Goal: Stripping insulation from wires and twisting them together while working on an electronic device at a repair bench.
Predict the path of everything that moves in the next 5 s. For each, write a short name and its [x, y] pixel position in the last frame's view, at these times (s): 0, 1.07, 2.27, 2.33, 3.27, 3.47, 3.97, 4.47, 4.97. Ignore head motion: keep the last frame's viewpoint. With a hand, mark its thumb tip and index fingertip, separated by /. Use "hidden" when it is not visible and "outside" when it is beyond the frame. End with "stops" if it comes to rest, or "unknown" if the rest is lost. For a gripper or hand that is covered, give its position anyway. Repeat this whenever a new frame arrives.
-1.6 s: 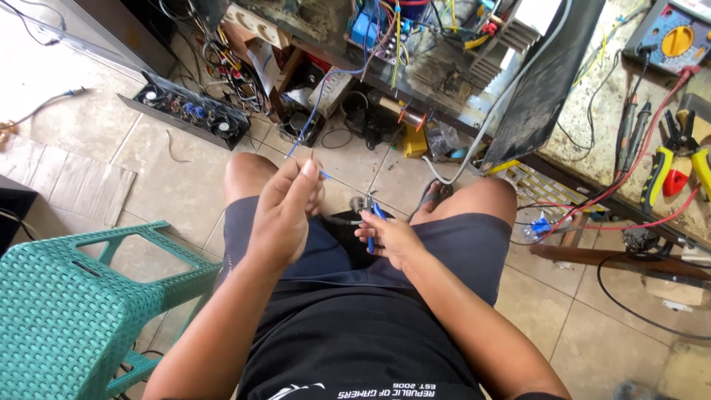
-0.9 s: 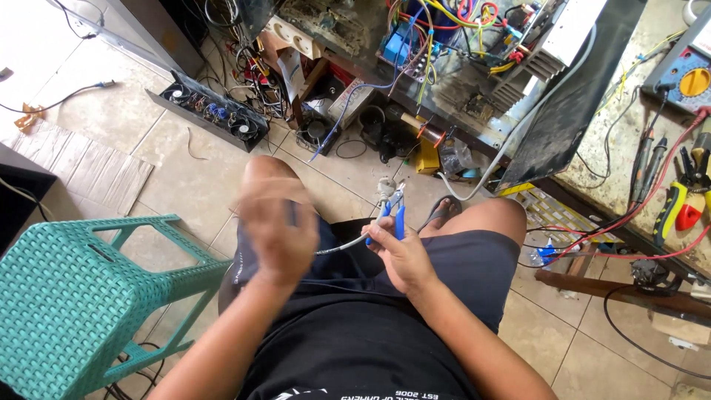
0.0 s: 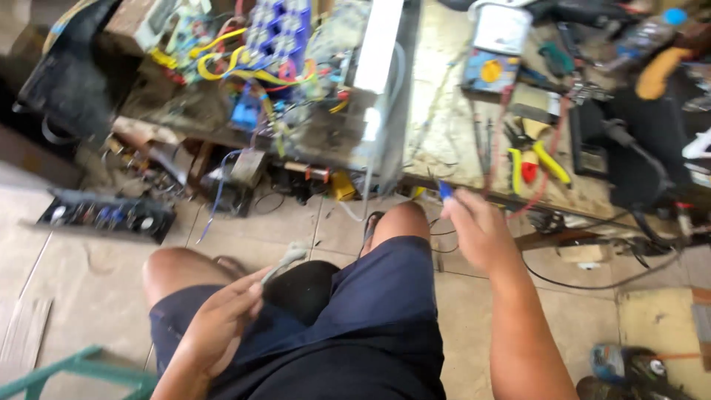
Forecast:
blue-handled flush cutters: [443, 189] [475, 126] [475, 126] [475, 126] [475, 126] [475, 126] [479, 111] [479, 195] [352, 258]
yellow-handled wire stripper: [530, 153] [549, 215] [316, 259] [317, 254] [538, 144] [547, 155] stops
grey power cable: [264, 278] [212, 282] [258, 264] [262, 260] [255, 258] [233, 242] [276, 221] [296, 220] [320, 241]
grey power plug: [295, 252] [246, 197] [302, 233] [302, 230] hidden hidden hidden hidden [244, 235]
left hand: [261, 286]/[280, 266] [220, 226]/[230, 215] [291, 251]/[282, 244] [291, 247]/[282, 240] [255, 248]/[255, 236] [243, 246]/[236, 228] [282, 224]/[285, 202] [300, 218]/[309, 210] [324, 242]/[329, 237]
right hand: [451, 201]/[449, 222] [561, 251]/[524, 189] [319, 277]/[309, 256] [318, 270]/[308, 258] [521, 166]/[563, 140] [500, 139]/[513, 121] [469, 127]/[485, 129] [493, 203]/[476, 207] [362, 261]/[373, 277]

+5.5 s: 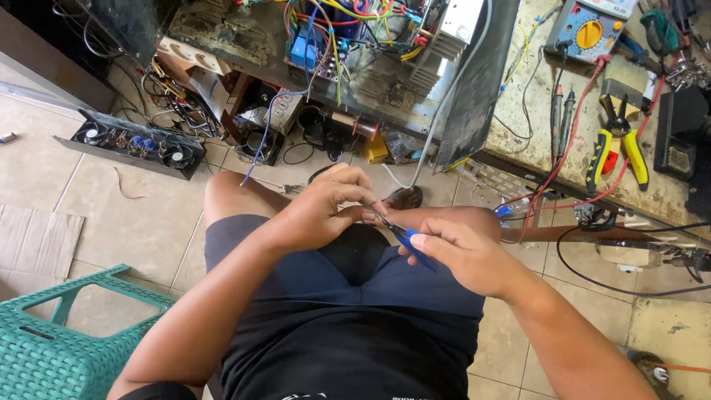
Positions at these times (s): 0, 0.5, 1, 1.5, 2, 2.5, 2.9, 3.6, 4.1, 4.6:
blue-handled flush cutters: [407, 238] [403, 239] [399, 244] [403, 254] [399, 253] [395, 269] [397, 261] [402, 260] [398, 258] [395, 265]
grey power cable: [372, 211] [369, 214] [368, 222] [366, 223] [369, 235] [369, 224] [368, 233] [370, 241] [369, 244] [367, 254]
left hand: [380, 216]/[383, 216] [377, 219]/[378, 219] [374, 224]/[379, 222] [373, 227]/[377, 226] [372, 237]/[376, 235] [370, 226]/[378, 225] [369, 233]/[376, 227] [371, 241]/[375, 236] [372, 245]/[375, 241] [371, 254]/[373, 251]
right hand: [413, 238]/[419, 259] [411, 241]/[416, 260] [412, 251]/[413, 266] [407, 253]/[407, 276] [409, 260]/[413, 273] [402, 262]/[410, 288] [397, 260]/[412, 281] [406, 263]/[421, 281] [406, 264]/[414, 280] [406, 277]/[412, 289]

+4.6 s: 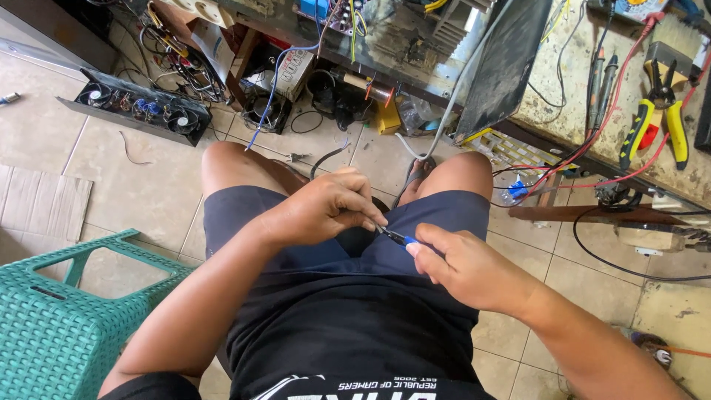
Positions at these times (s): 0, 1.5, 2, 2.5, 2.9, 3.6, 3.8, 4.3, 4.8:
blue-handled flush cutters: [404, 239] [577, 63] stops
grey power cable: [375, 226] [385, 202] [376, 187] [368, 180] [368, 181] [372, 185] [379, 192] [380, 189] [363, 185]
left hand: [379, 226]/[382, 223] [385, 205]/[385, 201] [376, 191]/[380, 175] [362, 172]/[371, 182] [364, 174]/[368, 187] [367, 163]/[373, 174] [374, 180]/[383, 178] [380, 191]/[390, 181] [358, 171]/[370, 183]
right hand: [416, 251]/[421, 264] [389, 207]/[382, 223] [381, 191]/[371, 204] [372, 186]/[367, 202] [371, 189]/[366, 209] [379, 193]/[369, 208] [382, 200]/[371, 216] [379, 191]/[373, 215] [374, 187]/[367, 212]

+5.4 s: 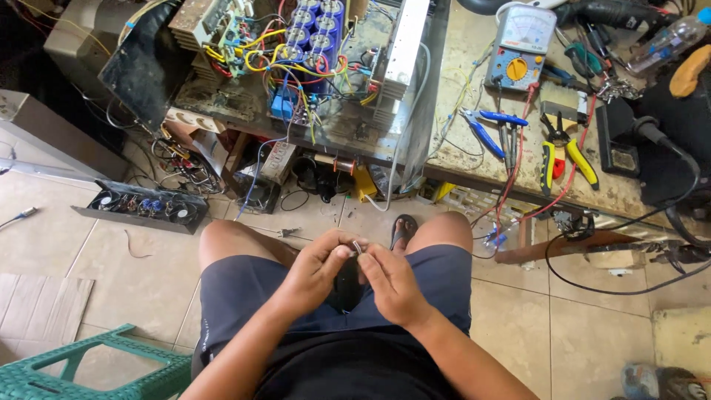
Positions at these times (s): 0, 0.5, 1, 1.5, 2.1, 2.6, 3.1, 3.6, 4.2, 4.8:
blue-handled flush cutters: [488, 126] [488, 126] [525, 108] [416, 279] [393, 278] [390, 281] [393, 284] [390, 285] [385, 292] [413, 298]
grey power cable: [355, 248] [351, 254] [338, 239] [350, 266] [356, 275] [356, 276] [358, 279] [353, 276] [352, 280] [336, 253]
left hand: [350, 247]/[363, 238] [346, 257]/[351, 253] [331, 245]/[340, 236] [346, 265]/[346, 261] [351, 275]/[350, 270] [355, 277]/[351, 274] [354, 278]/[351, 277] [350, 274]/[352, 272] [350, 277]/[351, 276] [330, 256]/[335, 250]
right hand: [364, 251]/[363, 276] [492, 147]/[501, 143] [523, 124]/[528, 131] [417, 283]/[436, 292] [393, 289]/[412, 294] [392, 291]/[414, 295] [396, 296]/[416, 300] [396, 290]/[408, 301] [389, 296]/[383, 294] [426, 282]/[424, 300]

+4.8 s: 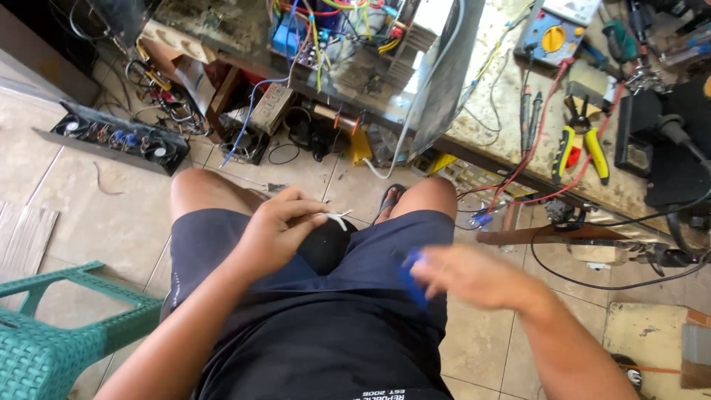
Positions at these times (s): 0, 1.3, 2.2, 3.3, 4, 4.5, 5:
blue-handled flush cutters: [413, 274] [528, 106] [528, 106] [528, 106] [528, 106] [523, 99] [589, 104]
grey power cable: [332, 217] [350, 215] [332, 223] [330, 223] [339, 224] [338, 227] [332, 223]
left hand: [325, 219]/[331, 213] [347, 224]/[349, 212] [335, 213]/[338, 214] [318, 207]/[324, 209] [334, 232]/[338, 218] [330, 228]/[343, 220] [321, 226]/[333, 215]
right hand: [425, 258]/[418, 275] [341, 247]/[342, 244] [336, 234]/[335, 239] [324, 234]/[329, 257] [488, 151]/[491, 160] [513, 112]/[527, 117] [597, 104]/[586, 107]

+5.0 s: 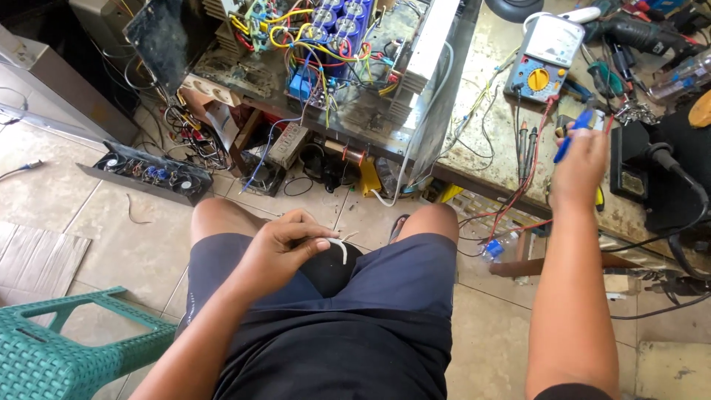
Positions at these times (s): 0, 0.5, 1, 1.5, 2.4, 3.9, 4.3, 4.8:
blue-handled flush cutters: [574, 133] [404, 280] [387, 269] [379, 269] [375, 280] [505, 157] stops
grey power cable: [336, 241] [347, 257] [347, 262] [348, 263] [343, 269] [346, 250] [347, 244] [335, 249]
left hand: [326, 243]/[337, 234] [343, 254]/[344, 246] [343, 261]/[341, 256] [346, 261]/[342, 258] [343, 266]/[338, 262] [342, 257]/[342, 246] [347, 248]/[348, 233] [325, 225]/[334, 231]
right hand: [583, 133]/[573, 136] [407, 279]/[420, 296] [379, 269]/[397, 285] [377, 270]/[393, 287] [376, 284]/[391, 289] [451, 196]/[440, 223] [350, 250]/[345, 269] [327, 262]/[331, 280]

